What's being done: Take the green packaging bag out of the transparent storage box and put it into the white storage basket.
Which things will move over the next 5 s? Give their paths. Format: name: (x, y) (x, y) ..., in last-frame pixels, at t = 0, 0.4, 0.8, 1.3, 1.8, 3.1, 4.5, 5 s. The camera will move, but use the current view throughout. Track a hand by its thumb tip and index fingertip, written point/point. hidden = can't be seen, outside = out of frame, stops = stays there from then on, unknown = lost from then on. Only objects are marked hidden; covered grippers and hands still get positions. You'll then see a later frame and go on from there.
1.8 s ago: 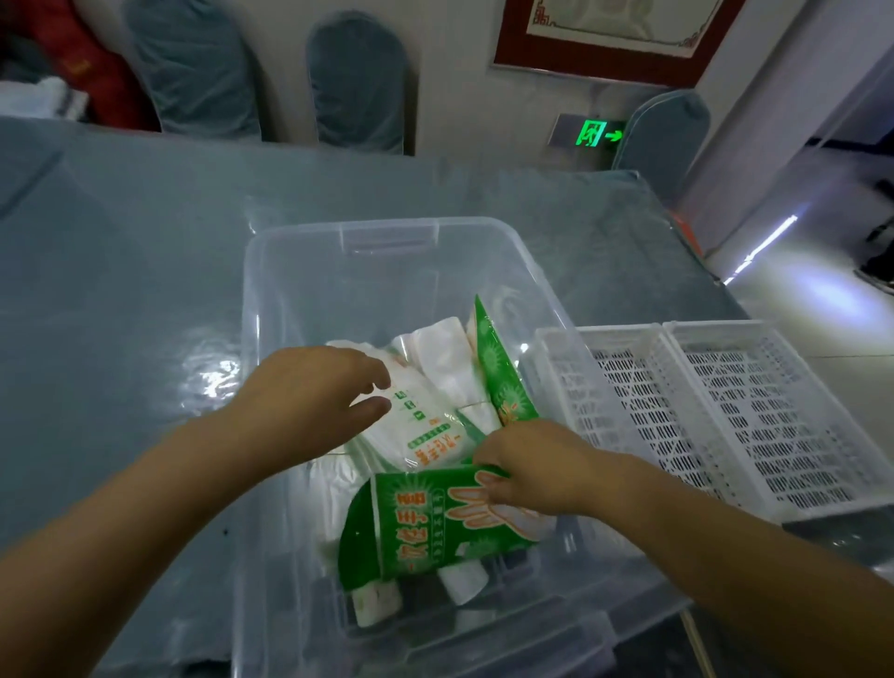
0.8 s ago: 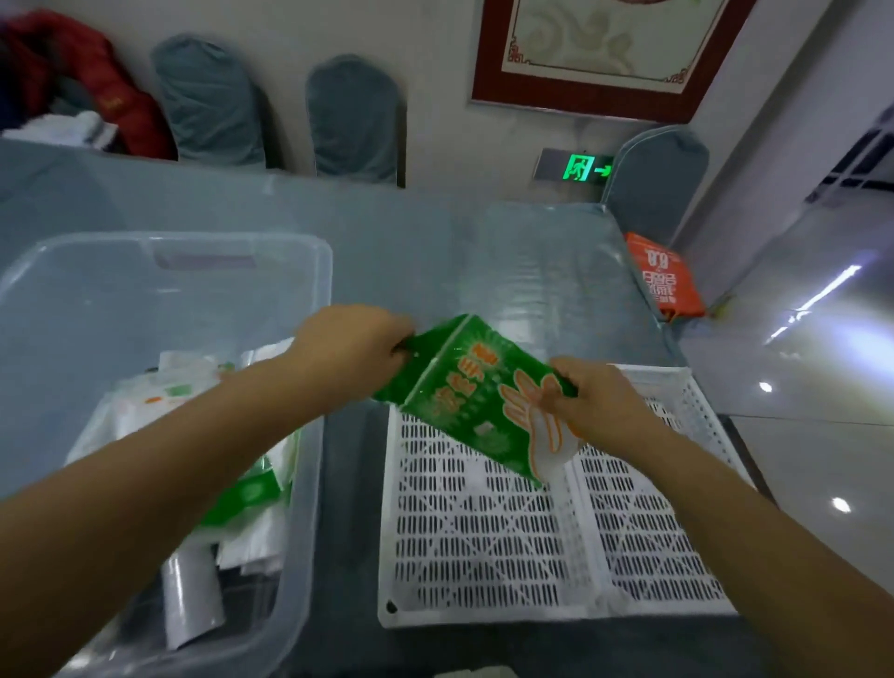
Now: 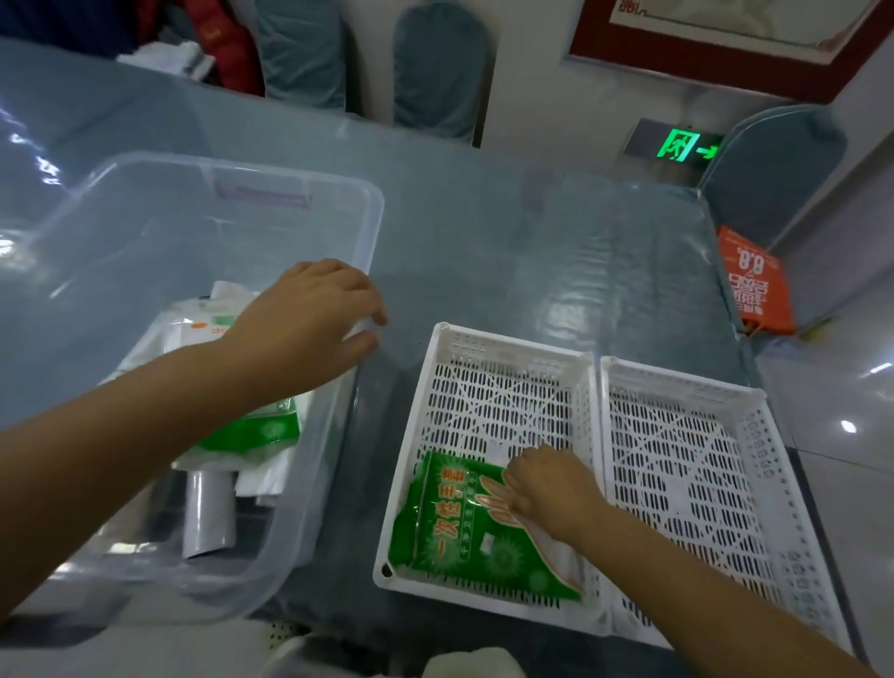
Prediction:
green disposable glove packet: (242, 329) (242, 329) (315, 354) (280, 298) (374, 264) (486, 526) (487, 523) (489, 510)
left hand: (380, 329)/(389, 313) (248, 295)/(256, 278) (334, 348)/(305, 363) (276, 287)/(275, 296) (371, 308)/(369, 298) (487, 466)/(500, 466) (479, 463)/(487, 439) (451, 346)/(462, 332)
right hand: (514, 494)/(520, 486) (473, 400)/(478, 397) (420, 287)/(415, 304) (422, 315)/(413, 328) (428, 245)/(439, 240) (528, 476)/(520, 442) (536, 494)/(543, 479) (530, 454)/(536, 431)

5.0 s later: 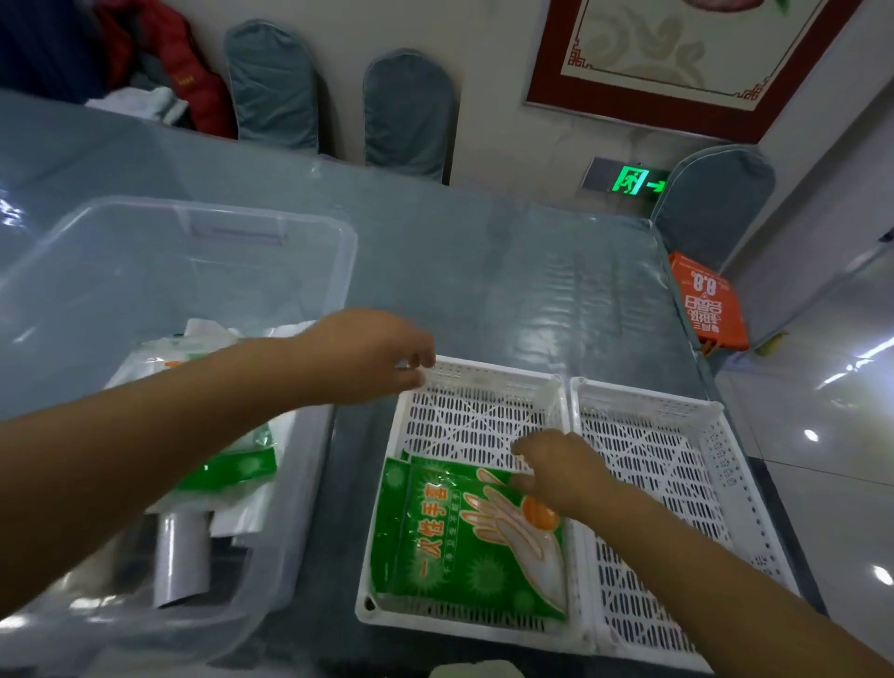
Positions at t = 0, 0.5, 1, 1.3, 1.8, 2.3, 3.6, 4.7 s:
green disposable glove packet: (203, 412) (203, 412) (173, 388) (159, 321) (331, 268) (539, 280) (474, 562) (468, 558)
left hand: (425, 372)/(435, 358) (119, 336)/(136, 331) (14, 331)/(44, 320) (38, 313)/(65, 281) (243, 249)/(256, 141) (477, 287)/(491, 263) (480, 505)/(476, 471) (478, 480)/(485, 461)
right hand: (506, 475)/(512, 452) (211, 310)/(217, 310) (128, 453)/(153, 435) (176, 301)/(166, 296) (389, 186)/(392, 182) (633, 304)/(684, 307) (516, 526)/(513, 505) (494, 568)/(472, 492)

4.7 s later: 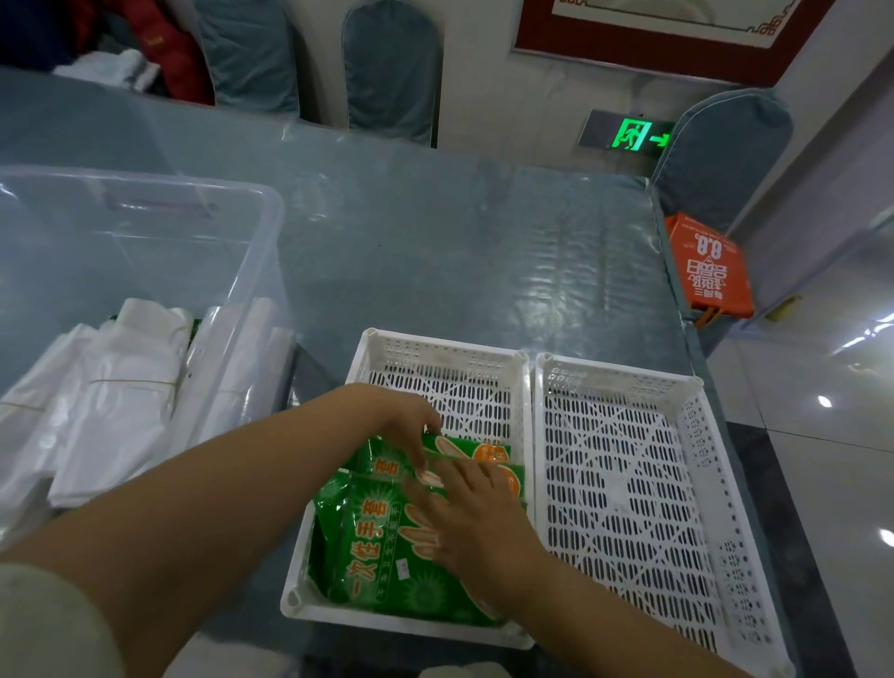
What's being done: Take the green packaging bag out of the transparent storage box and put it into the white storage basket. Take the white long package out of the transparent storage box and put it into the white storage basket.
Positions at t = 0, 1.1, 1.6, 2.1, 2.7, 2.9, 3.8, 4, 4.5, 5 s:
long white banded bag bundle: (123, 401) (123, 401) (111, 398) (138, 377) (117, 257) (105, 264) (48, 197) (150, 201) (672, 476) (713, 519)
glossy translucent folded bag bundle: hidden hidden outside outside (18, 399) (53, 399) outside outside (539, 342) (626, 466)
left hand: (422, 466)/(435, 445) outside outside outside (76, 369)/(77, 348) (105, 385)/(80, 353) (71, 266)/(60, 259) (85, 210)/(80, 194) (549, 342)/(524, 306) (610, 462)/(584, 433)
right hand: (429, 560)/(407, 482) (49, 313)/(34, 298) (17, 422)/(97, 365) (118, 375)/(143, 356) (112, 259)/(134, 245) (119, 261)/(133, 254) (111, 223)/(120, 230) (207, 224)/(204, 230) (654, 470)/(663, 457) (697, 522)/(703, 492)

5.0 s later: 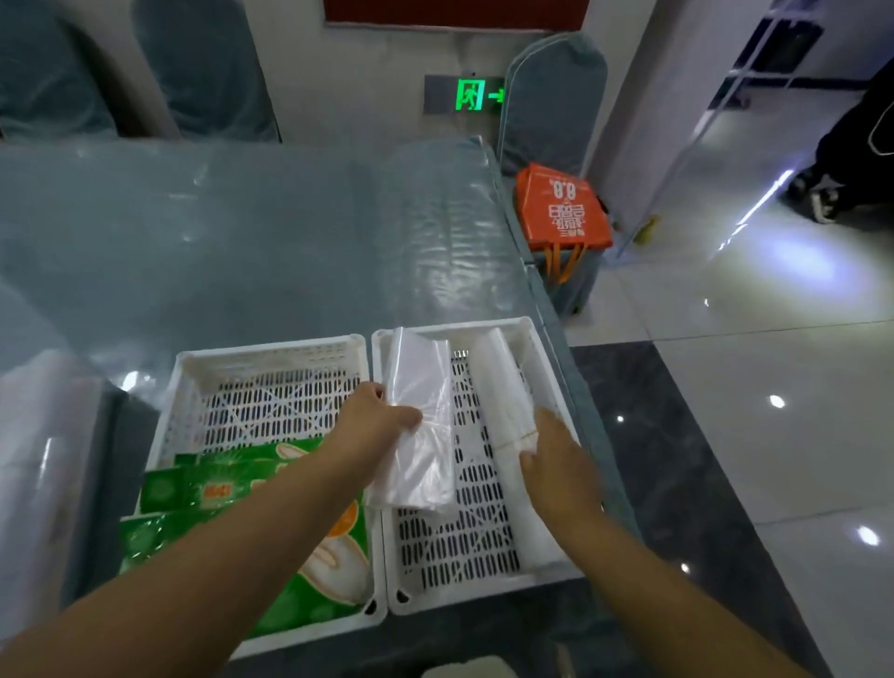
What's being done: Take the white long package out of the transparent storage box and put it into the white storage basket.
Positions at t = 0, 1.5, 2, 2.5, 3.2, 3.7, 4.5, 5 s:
glossy translucent folded bag bundle: (418, 422) (428, 490) (424, 493) (423, 527) stops
left hand: (422, 420)/(402, 399) (365, 464)/(392, 452) (362, 443)/(386, 436) (178, 406)/(181, 394) outside outside outside outside
right hand: (525, 449)/(527, 420) (435, 483)/(441, 471) (431, 495)/(449, 453) (318, 395)/(323, 391) outside outside outside outside

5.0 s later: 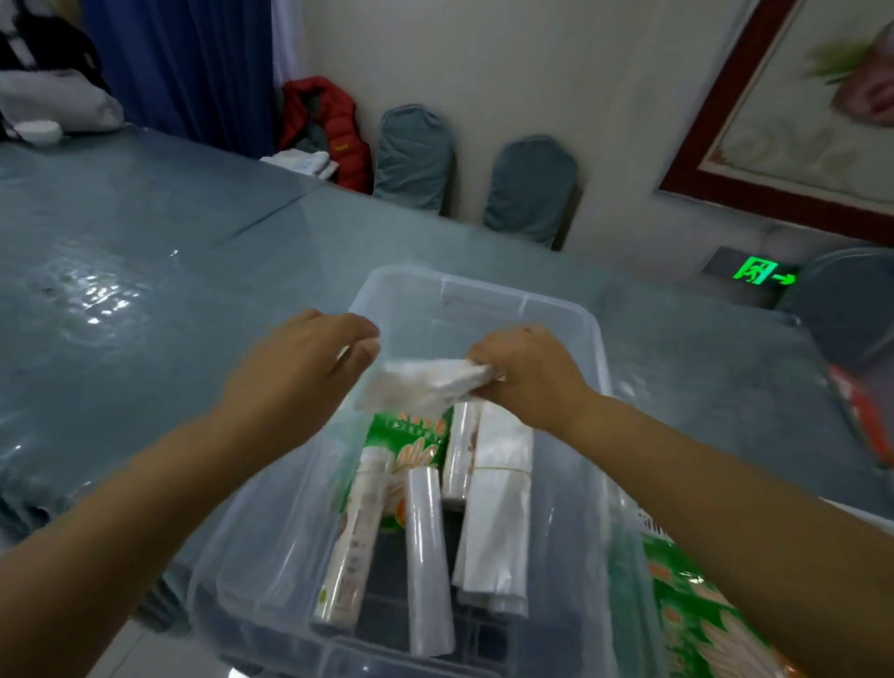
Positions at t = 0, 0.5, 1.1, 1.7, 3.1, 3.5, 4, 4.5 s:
wide white banded bag bundle: (426, 384) (763, 359) outside outside outside outside outside outside
left hand: (376, 342)/(379, 340) (756, 356)/(743, 340) outside outside (893, 643)/(884, 619) (891, 671)/(874, 633) outside/(868, 603) outside/(875, 614)
right hand: (469, 393)/(475, 376) (759, 375)/(773, 358) outside outside outside outside outside outside

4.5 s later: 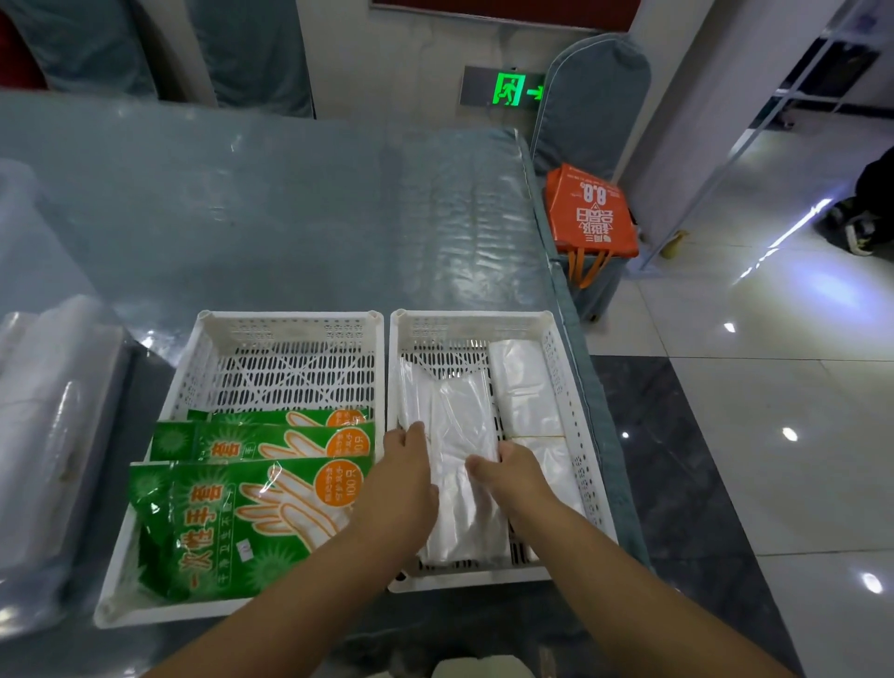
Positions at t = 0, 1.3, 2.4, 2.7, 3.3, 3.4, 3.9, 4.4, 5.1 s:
wide white banded bag bundle: (453, 461) (443, 473) hidden hidden hidden hidden hidden hidden (447, 484)
long white banded bag bundle: (49, 419) (49, 419) (49, 419) (47, 428) outside outside outside outside (544, 434)
left hand: (430, 477)/(417, 411) (404, 477)/(428, 449) outside outside outside outside unknown
right hand: (470, 457)/(467, 454) (457, 439)/(465, 419) outside outside outside outside outside outside (552, 433)/(562, 452)

